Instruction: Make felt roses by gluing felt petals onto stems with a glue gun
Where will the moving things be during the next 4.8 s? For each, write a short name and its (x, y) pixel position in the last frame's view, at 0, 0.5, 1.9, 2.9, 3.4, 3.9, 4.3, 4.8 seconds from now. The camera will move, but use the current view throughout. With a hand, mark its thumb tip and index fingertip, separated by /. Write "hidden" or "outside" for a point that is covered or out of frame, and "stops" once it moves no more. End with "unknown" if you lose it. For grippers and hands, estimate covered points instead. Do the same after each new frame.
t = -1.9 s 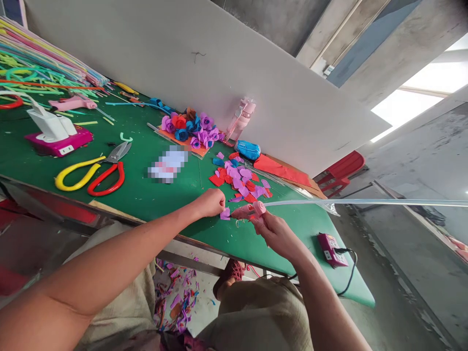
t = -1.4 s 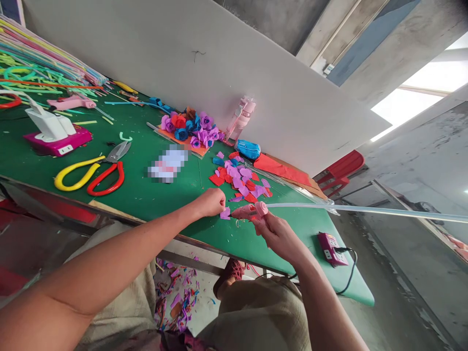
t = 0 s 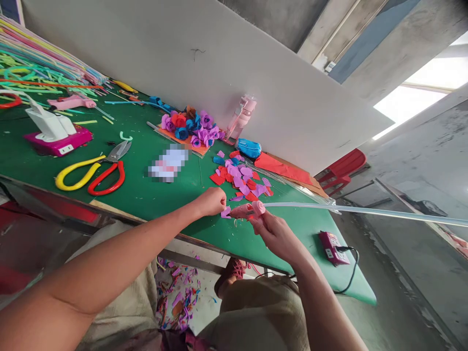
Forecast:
pink hot glue gun: (251, 211) (254, 212) (255, 212) (275, 217) (273, 224) (281, 228) stops
purple felt petal: (226, 212) (226, 212) (226, 212) (228, 210) (230, 205) (236, 194) (247, 180) (219, 201)
thin wire stem with purple bud: (235, 199) (236, 199) (236, 200) (235, 196) (238, 190) (235, 180) (239, 169) (235, 169)
left hand: (221, 209)/(221, 213) (221, 208)/(222, 213) (221, 208)/(222, 213) (227, 207)/(225, 210) (236, 201)/(227, 204) (237, 191)/(230, 192) (240, 179)/(233, 181) (238, 179)/(230, 180)
right hand: (253, 218)/(252, 227) (257, 218)/(255, 226) (257, 218)/(254, 229) (277, 218)/(272, 229) (278, 206)/(273, 214) (246, 191)/(239, 196) (262, 181)/(251, 183) (255, 186)/(244, 185)

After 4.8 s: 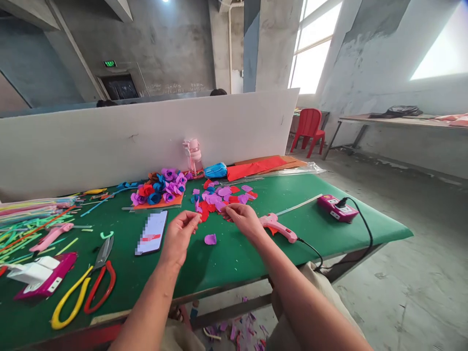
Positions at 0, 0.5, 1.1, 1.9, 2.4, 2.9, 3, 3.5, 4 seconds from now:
purple felt petal: (211, 239) (211, 239) (225, 245) (220, 231) (208, 224) (208, 224) (207, 225) (204, 224) (216, 226)
thin wire stem with purple bud: (198, 210) (193, 211) (197, 215) (209, 214) (192, 210) (192, 210) (191, 210) (187, 209) (200, 211)
left hand: (203, 217)/(201, 220) (197, 215)/(196, 218) (202, 219)/(201, 223) (218, 230)/(215, 232) (206, 224)/(203, 226) (206, 225)/(202, 226) (205, 225)/(201, 226) (201, 224)/(199, 226) (214, 226)/(211, 229)
right hand: (225, 210)/(219, 214) (211, 236)/(202, 241) (224, 237)/(221, 240) (220, 223)/(222, 223) (226, 213)/(225, 210) (223, 216)/(223, 213) (223, 217)/(224, 214) (223, 224)/(222, 223) (217, 219)/(214, 225)

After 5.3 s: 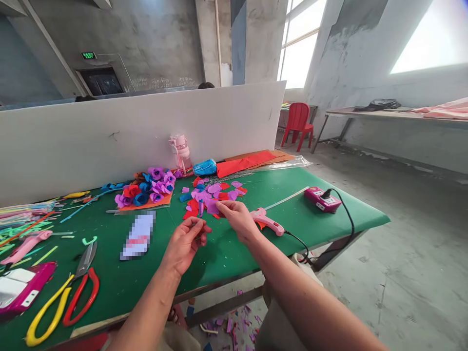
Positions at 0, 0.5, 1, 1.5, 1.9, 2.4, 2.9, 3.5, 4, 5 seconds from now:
right hand: (215, 202)/(218, 215) (213, 204)/(216, 218) (213, 206)/(222, 220) (213, 205)/(216, 220) (213, 205)/(216, 220) (213, 204)/(218, 219) (214, 204)/(218, 218) (214, 203)/(216, 216) (216, 203)/(218, 215) (210, 207)/(209, 211)

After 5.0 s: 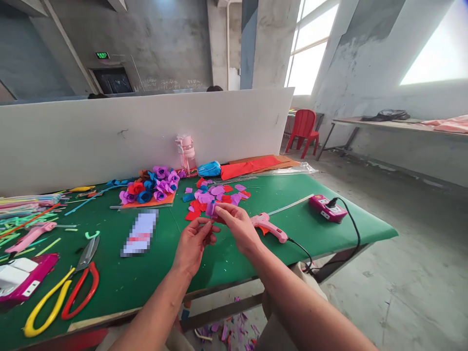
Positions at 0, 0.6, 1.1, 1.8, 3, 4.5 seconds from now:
purple felt petal: (212, 209) (207, 208) (205, 210) stops
thin wire stem with purple bud: (211, 214) (207, 213) (204, 214) (200, 219) (203, 217) (203, 217)
left hand: (213, 222)/(211, 224) (209, 220)/(211, 222) (209, 221)/(211, 222) (200, 221)/(205, 214) (203, 220)/(204, 218) (204, 220)/(204, 218)
right hand: (215, 208)/(213, 212) (207, 219)/(210, 210) (205, 219)/(210, 222) (201, 226)/(202, 225) (203, 225)/(208, 222) (206, 220)/(210, 219)

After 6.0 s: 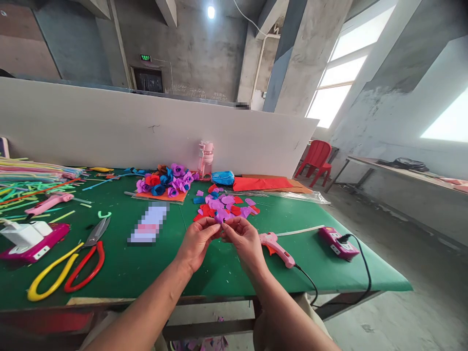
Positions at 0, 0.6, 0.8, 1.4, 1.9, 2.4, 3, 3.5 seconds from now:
right hand: (224, 224)/(226, 225) (225, 227)/(222, 226) (224, 228)/(223, 224) (227, 228)/(226, 230) (225, 230)/(222, 234) (229, 227)/(227, 232) (226, 232)/(224, 236) (225, 231)/(220, 233)

